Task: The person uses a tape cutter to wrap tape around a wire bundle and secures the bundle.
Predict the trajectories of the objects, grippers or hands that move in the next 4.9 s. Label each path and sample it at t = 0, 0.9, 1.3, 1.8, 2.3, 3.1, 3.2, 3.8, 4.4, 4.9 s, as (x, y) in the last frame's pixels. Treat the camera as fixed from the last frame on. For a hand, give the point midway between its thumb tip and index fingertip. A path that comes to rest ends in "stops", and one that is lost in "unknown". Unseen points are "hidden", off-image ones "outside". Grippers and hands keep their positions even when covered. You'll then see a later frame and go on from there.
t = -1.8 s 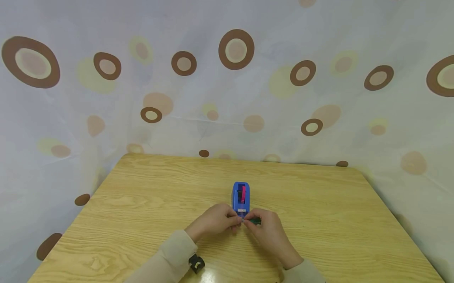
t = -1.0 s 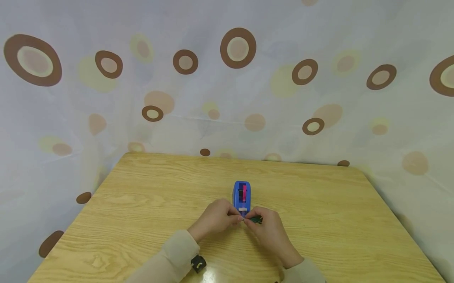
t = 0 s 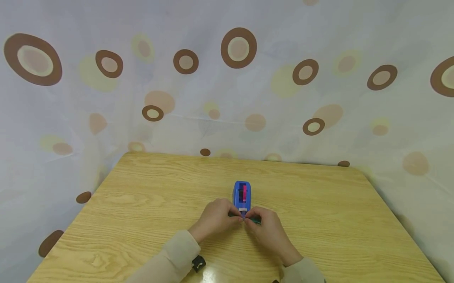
left hand: (247, 217) (245, 216) (246, 215) (247, 214) (248, 212) (248, 213) (248, 213) (243, 206) stops

